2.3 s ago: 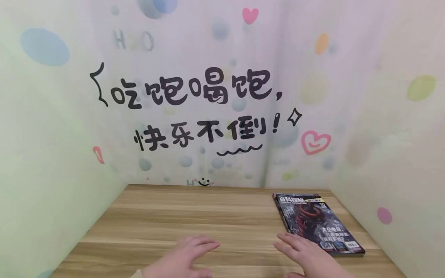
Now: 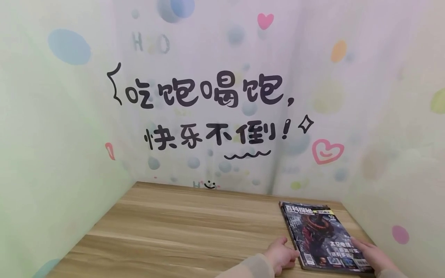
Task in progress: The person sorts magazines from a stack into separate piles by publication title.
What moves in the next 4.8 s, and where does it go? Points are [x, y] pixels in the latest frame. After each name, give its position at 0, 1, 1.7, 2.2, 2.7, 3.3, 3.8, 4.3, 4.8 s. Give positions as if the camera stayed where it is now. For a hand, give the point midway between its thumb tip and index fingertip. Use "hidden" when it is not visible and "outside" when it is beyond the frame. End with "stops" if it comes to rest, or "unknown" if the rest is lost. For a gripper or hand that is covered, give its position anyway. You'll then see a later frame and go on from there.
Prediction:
dark science magazine: [324, 235] [322, 235] [313, 237] [308, 238] [301, 238] [285, 239] [263, 238] [251, 239] [242, 240]
left hand: [293, 247] [300, 257] [285, 252] [281, 252] [270, 249] [252, 250] [230, 250] [217, 252] [208, 253]
right hand: [354, 239] [350, 245] [339, 249] [335, 252] [329, 249] [310, 247] [287, 253] [280, 259] [272, 260]

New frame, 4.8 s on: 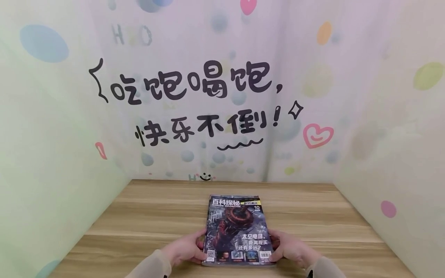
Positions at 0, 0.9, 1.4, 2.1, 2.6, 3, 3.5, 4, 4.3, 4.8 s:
right hand: [267, 245] [266, 246] [263, 242] [265, 242] [263, 241] [263, 239] [262, 239] [264, 233] [264, 233] [263, 237]

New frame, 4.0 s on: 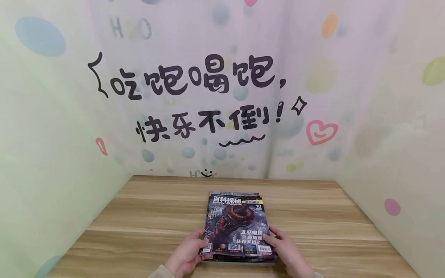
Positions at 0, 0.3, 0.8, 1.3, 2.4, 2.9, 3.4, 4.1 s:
dark science magazine: [237, 224] [237, 223] [238, 227] [237, 228] [237, 225] [249, 218] [266, 217] [284, 210]
left hand: [209, 236] [209, 236] [209, 237] [209, 236] [208, 235] [219, 226] [235, 221] [256, 214]
right hand: [265, 231] [265, 231] [265, 235] [266, 236] [267, 235] [276, 229] [291, 226] [310, 221]

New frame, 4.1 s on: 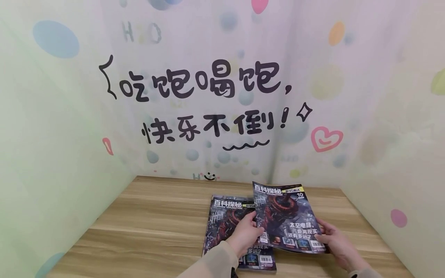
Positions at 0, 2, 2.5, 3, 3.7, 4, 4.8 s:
dark science magazine: [287, 216] [305, 219] stops
right hand: [313, 228] [331, 229] [334, 230] [329, 226] [292, 222] [277, 224] [266, 229]

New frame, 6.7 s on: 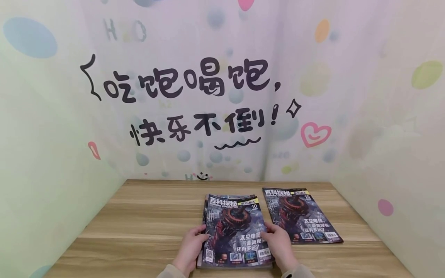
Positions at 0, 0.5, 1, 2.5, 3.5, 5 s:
dark science magazine: [236, 229] [235, 230] [234, 230] [220, 222] [177, 221] [154, 221]
left hand: [207, 229] [207, 228] [207, 228] [191, 223] [151, 223] [129, 222]
right hand: [262, 227] [263, 226] [262, 228] [248, 220] [205, 216] [177, 227]

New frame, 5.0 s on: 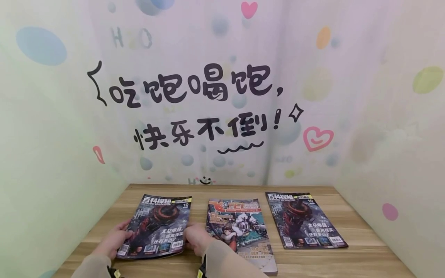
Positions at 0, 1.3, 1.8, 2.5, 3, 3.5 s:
dark science magazine: [158, 225] [157, 223] [158, 223] [177, 218] [191, 214] [247, 219]

